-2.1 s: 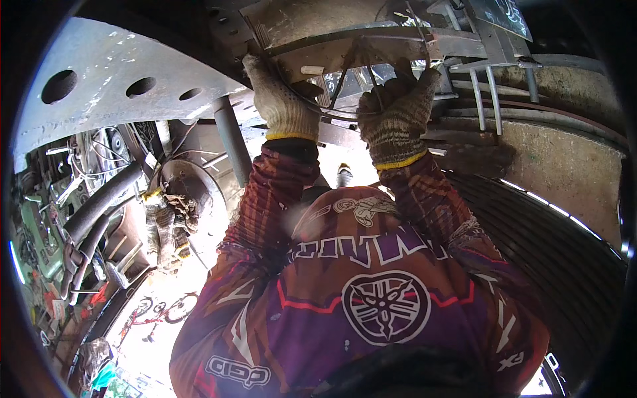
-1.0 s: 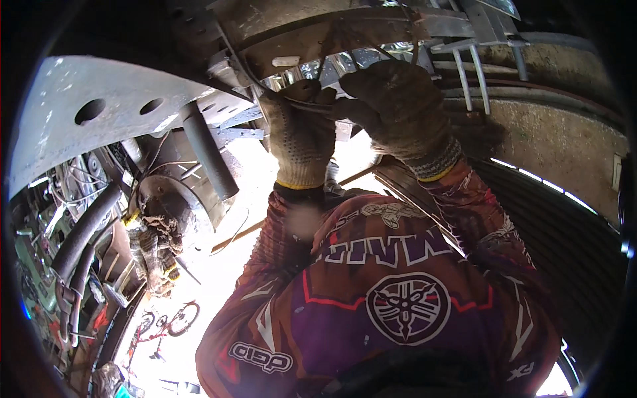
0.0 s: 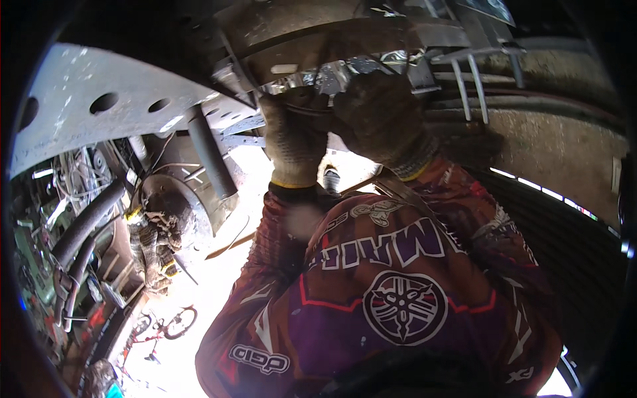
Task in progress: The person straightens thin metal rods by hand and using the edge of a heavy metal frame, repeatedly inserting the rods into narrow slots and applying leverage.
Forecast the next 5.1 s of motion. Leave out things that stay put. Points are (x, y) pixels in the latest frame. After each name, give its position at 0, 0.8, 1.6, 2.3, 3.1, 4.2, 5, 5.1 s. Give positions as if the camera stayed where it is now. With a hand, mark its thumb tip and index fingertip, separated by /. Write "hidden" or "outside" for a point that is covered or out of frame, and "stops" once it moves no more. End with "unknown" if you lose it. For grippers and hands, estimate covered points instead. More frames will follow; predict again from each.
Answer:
curved thin metal rod: (356, 115) (349, 118) (381, 131) (369, 111) (369, 112) (355, 96) stops
left hand: (251, 107)/(292, 90) (275, 105)/(303, 112) (313, 136)/(323, 125) (295, 127)/(324, 125) (279, 117)/(315, 119) (264, 79)/(277, 110) (276, 73)/(274, 112) (278, 87)/(282, 125)
right hand: (324, 124)/(340, 103) (383, 72)/(367, 84) (397, 67)/(383, 74) (385, 41)/(378, 49) (405, 92)/(359, 78) (350, 88)/(342, 91) (357, 86)/(345, 81) (362, 93)/(345, 78)

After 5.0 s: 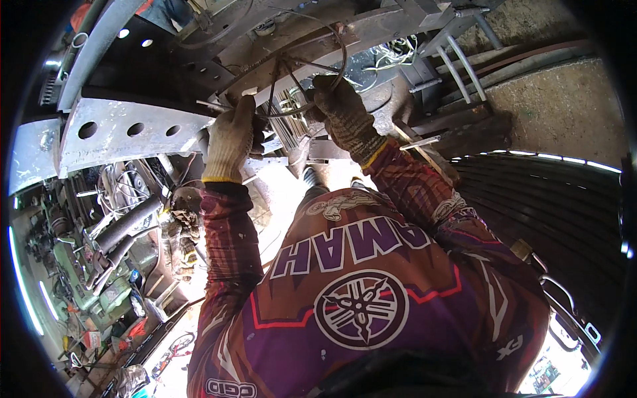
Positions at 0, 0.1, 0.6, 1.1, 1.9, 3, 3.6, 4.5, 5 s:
curved thin metal rod: (323, 98) (322, 98) (322, 97) (320, 100) (330, 101) (351, 123) (329, 102) (324, 103) (315, 96)
left hand: (250, 93)/(258, 123) (253, 103)/(265, 131) (257, 106)/(277, 128) (250, 92)/(264, 121) (263, 110)/(285, 121) (304, 177)/(306, 168) (237, 112)/(255, 109) (242, 112)/(259, 110) (238, 88)/(247, 90)
right hand: (317, 90)/(313, 88) (321, 94)/(312, 86) (335, 86)/(313, 85) (319, 84)/(312, 85) (329, 107)/(333, 73) (367, 71)/(353, 80) (337, 65)/(330, 77) (340, 88)/(318, 85) (317, 83)/(307, 83)

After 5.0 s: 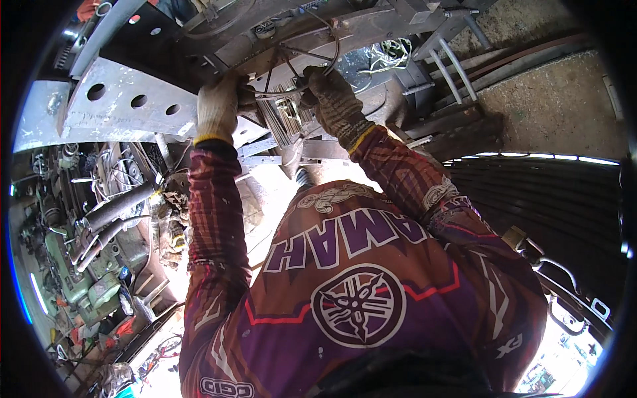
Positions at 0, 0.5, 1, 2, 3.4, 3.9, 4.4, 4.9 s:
curved thin metal rod: (311, 86) (312, 84) (319, 91) (322, 80) (323, 78) (365, 87) (208, 68) (139, 159)
left hand: (238, 75)/(247, 78) (235, 65)/(243, 71) (236, 89)/(249, 94) (246, 91)/(264, 90) (246, 85)/(262, 88) (231, 114)/(205, 105) (230, 186)/(241, 159) (149, 243)/(171, 207)
right hand: (313, 74)/(303, 75) (311, 75)/(305, 81) (322, 79)/(309, 80) (333, 55)/(326, 72) (330, 53)/(329, 75) (376, 69)/(351, 74) (375, 66)/(365, 40) (293, 92)/(275, 107)

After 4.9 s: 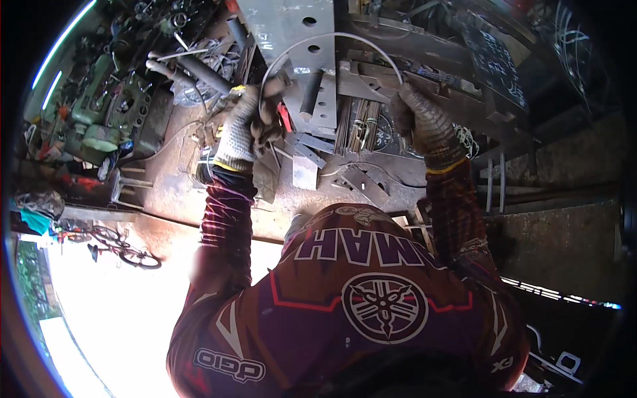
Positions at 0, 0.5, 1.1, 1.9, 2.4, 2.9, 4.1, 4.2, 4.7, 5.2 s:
curved thin metal rod: (304, 40) (215, 50) (178, 82) (196, 108) (220, 136) (184, 100) (213, 99) (217, 92) (207, 44) (187, 54)
left hand: (241, 87)/(278, 86) (183, 112)/(215, 97) (177, 127)/(192, 117) (194, 149)/(211, 142) (216, 191)/(225, 186) (177, 155)/(192, 145) (215, 129)/(213, 112) (215, 131)/(214, 112) (203, 120)/(205, 107) (258, 159)/(265, 153)
right hand: (410, 87)/(390, 90) (345, 66)/(330, 75) (275, 86)/(268, 94) (291, 118)/(284, 124) (303, 150)/(296, 157) (264, 106)/(260, 110) (263, 73)/(266, 68) (271, 74)/(275, 67) (390, 171)/(385, 176) (365, 226)/(362, 233)

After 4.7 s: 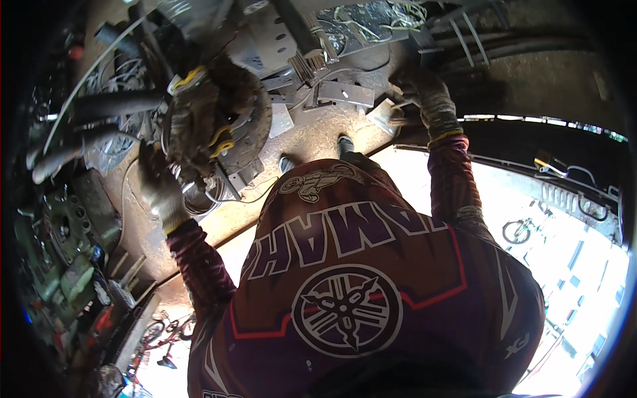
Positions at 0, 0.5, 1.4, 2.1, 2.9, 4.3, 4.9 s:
curved thin metal rod: (90, 73) (76, 85) stops
left hand: (155, 160)/(143, 144) (295, 143)/(296, 129) (293, 237)/(294, 239) (308, 218)/(306, 217) (283, 210)/(288, 215) (269, 264)/(268, 263) (273, 281)/(273, 283)
right hand: (405, 70)/(400, 77) (379, 130)/(381, 138) (374, 106)/(377, 114) (391, 113)/(393, 119) (376, 107)/(377, 112) (310, 90)/(313, 99) (307, 77)/(311, 80)

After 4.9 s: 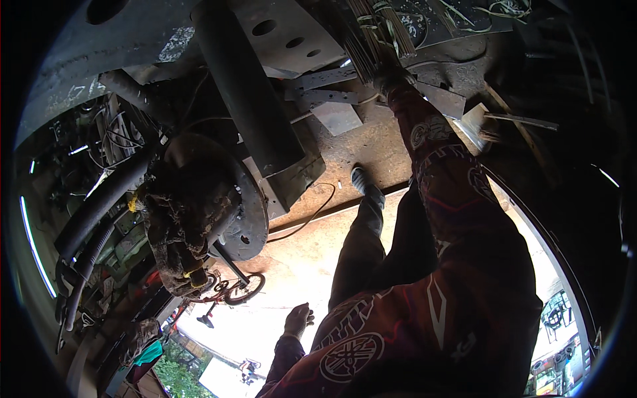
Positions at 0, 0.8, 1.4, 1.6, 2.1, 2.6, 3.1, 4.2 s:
straight rusty metal rod: (383, 45) (413, 155) (500, 262) (560, 206) (569, 55) (578, 62) (581, 68) hidden
left hand: (307, 306)/(308, 304) (376, 199)/(378, 193) (514, 251)/(510, 249) (554, 278)/(555, 275) unknown
right hand: (373, 70)/(380, 74) (436, 240)/(437, 235) (493, 286)/(506, 261) (529, 260)/(522, 242) (553, 199)/(559, 174) (578, 180)/(578, 158) (575, 191)/(580, 168) (606, 189)/(583, 157)

